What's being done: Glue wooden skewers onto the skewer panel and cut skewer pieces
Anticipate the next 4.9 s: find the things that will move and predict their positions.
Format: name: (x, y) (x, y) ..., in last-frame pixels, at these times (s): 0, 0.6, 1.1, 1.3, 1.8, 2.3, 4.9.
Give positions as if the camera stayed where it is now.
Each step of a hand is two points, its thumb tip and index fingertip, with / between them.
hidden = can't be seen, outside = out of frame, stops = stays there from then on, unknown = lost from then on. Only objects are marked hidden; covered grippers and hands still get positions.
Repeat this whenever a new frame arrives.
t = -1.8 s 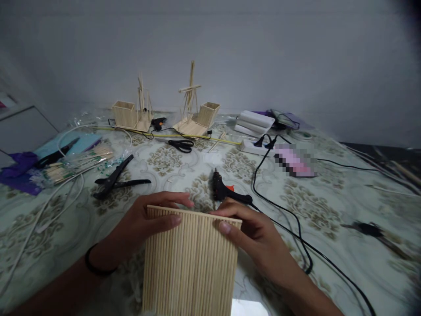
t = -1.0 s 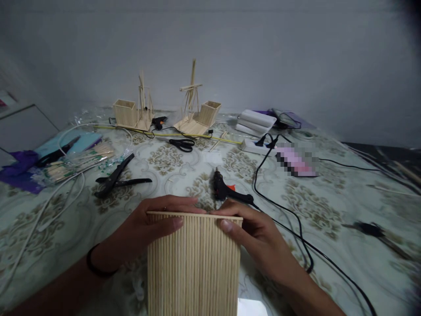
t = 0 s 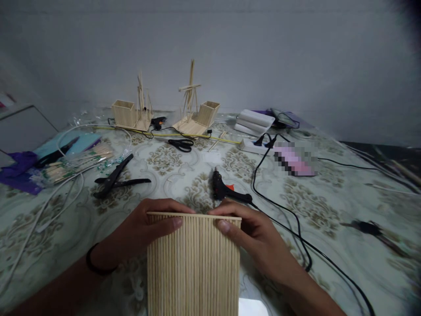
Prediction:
wooden skewer panel: (193, 272) (193, 269) (195, 258) (195, 258) (201, 252) (189, 243) (182, 236)
left hand: (187, 219)/(194, 219) (189, 223)/(196, 220) (182, 204)/(180, 215) (180, 204)/(180, 214) (172, 193)/(168, 204) (164, 186)/(162, 193) (153, 182)/(169, 203)
right hand: (213, 218)/(208, 217) (211, 223)/(194, 220) (216, 211)/(202, 211) (216, 211)/(202, 212) (222, 204)/(210, 202) (230, 199)/(226, 204) (234, 203)/(235, 217)

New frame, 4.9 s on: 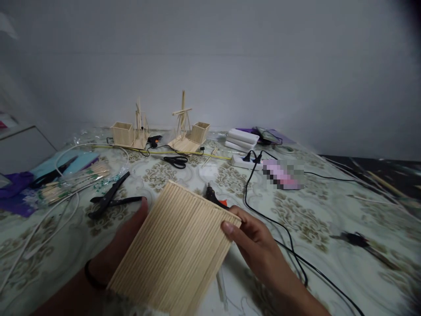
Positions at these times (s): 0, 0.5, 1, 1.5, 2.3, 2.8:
wooden skewer panel: (175, 255) (182, 273) (188, 245) (190, 209) (186, 290) (173, 280)
left hand: (148, 201)/(163, 221) (165, 215)/(166, 218) (154, 200)/(153, 210) (147, 202)/(156, 200) unknown
right hand: (223, 220)/(226, 234) (215, 225)/(222, 241) (229, 204)/(212, 213) (228, 207)/(226, 221) (193, 241)/(211, 260) (215, 203)/(210, 212)

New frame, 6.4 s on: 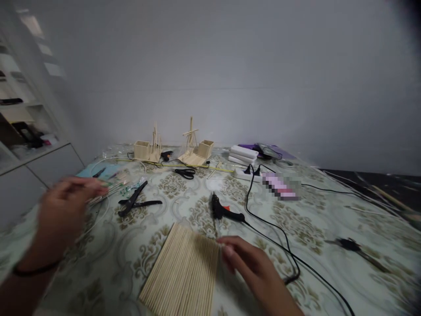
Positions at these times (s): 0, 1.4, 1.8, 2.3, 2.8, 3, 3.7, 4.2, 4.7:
wooden skewer panel: (184, 273) (184, 273) (184, 273) (184, 273) (184, 269) (181, 243) (181, 233) stops
wooden skewer: hidden (194, 196) (217, 181) (193, 201) (199, 204) (207, 201) (198, 203) stops
wooden skewer: hidden (193, 198) (213, 182) (182, 203) (186, 209) stops
left hand: (114, 188)/(110, 192) (195, 204)/(196, 214) (193, 185)/(196, 188) (174, 211)/(174, 201) (183, 236)/(180, 214) (174, 209)/(172, 196) (170, 203)/(171, 203) (168, 203)/(167, 206) (167, 203)/(165, 206)
right hand: (224, 246)/(216, 243) (193, 195)/(190, 196) (239, 169)/(229, 178) (199, 198)/(201, 203) (205, 208)/(198, 203) (215, 205)/(209, 205) (212, 213)/(206, 212) (208, 216)/(201, 214) (209, 216)/(198, 213)

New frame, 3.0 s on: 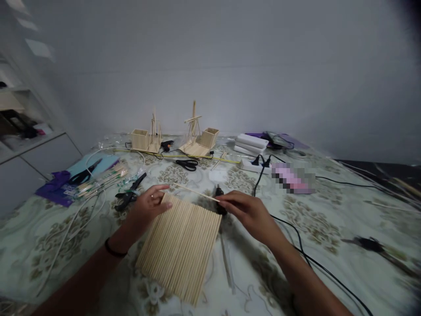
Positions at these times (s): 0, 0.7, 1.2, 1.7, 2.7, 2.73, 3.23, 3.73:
wooden skewer panel: (180, 246) (180, 236) (180, 236) (179, 237) (159, 200) (160, 203) (178, 217) (161, 187)
black hot glue gun: (220, 197) (220, 197) (220, 197) (220, 197) (220, 197) (220, 197) (224, 203) (246, 171)
wooden skewer: (210, 198) (194, 197) (194, 198) (192, 197) (199, 191) (197, 191) (181, 202) (181, 202)
left hand: (173, 205)/(171, 190) (168, 199)/(170, 198) (166, 198)/(165, 201) (165, 198)/(164, 201) (148, 183)/(149, 180) (150, 185)/(150, 181) (172, 224)/(176, 213) (161, 203)/(169, 186)
right hand: (219, 201)/(212, 200) (217, 210)/(209, 209) (212, 214)/(203, 212) (212, 214)/(200, 211) (217, 199)/(207, 197) (214, 201)/(203, 200) (234, 214)/(225, 206) (226, 176)/(237, 191)

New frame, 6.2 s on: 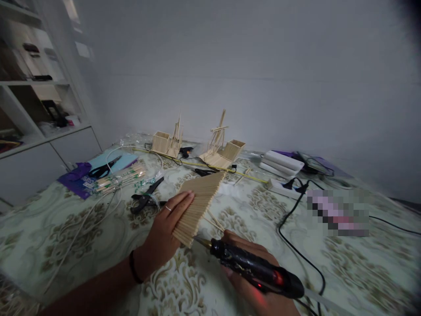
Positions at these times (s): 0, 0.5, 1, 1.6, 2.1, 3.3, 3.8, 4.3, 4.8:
wooden skewer panel: (195, 204) (196, 203) (197, 205) (197, 207) (198, 207) (199, 210) stops
black hot glue gun: (253, 269) (255, 265) (259, 265) (264, 262) (263, 261) hidden (276, 253) (277, 252) (283, 249)
left hand: (181, 219)/(194, 196) (174, 223)/(194, 196) (174, 226)/(195, 197) (179, 225)/(196, 199) (181, 225)/(197, 199) (185, 226)/(199, 200) (188, 228)/(200, 201) (189, 229)/(201, 200) (190, 230)/(200, 201)
right hand: (218, 254)/(234, 283) (220, 254)/(236, 280) (223, 256)/(227, 278) (224, 244)/(236, 269) (225, 250)/(234, 271) unknown

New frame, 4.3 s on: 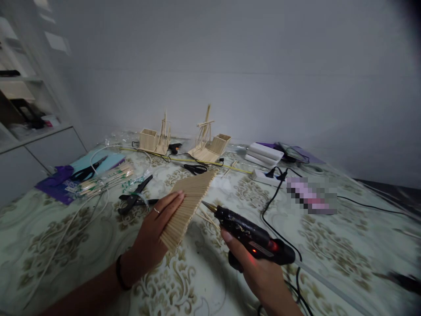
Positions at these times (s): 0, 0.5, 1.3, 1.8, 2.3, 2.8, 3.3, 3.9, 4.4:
wooden skewer panel: (185, 206) (185, 207) (186, 210) (187, 211) (187, 213) (188, 212) (189, 213) (190, 215) (190, 217)
black hot glue gun: (253, 238) (257, 234) (260, 229) (261, 229) (262, 227) (266, 225) (267, 225) (271, 223) (272, 221)
left hand: (175, 225)/(185, 196) (176, 226)/(185, 197) (174, 226)/(186, 199) (174, 226)/(187, 200) (174, 226)/(186, 201) (176, 227)/(189, 201) stops
right hand: (220, 226)/(222, 238) (223, 219)/(226, 239) (229, 219)/(238, 243) (229, 217)/(240, 244) (231, 215)/(240, 241) (236, 216)/(234, 229) (237, 213)/(242, 234) (238, 210)/(238, 226) (242, 209)/(235, 217)

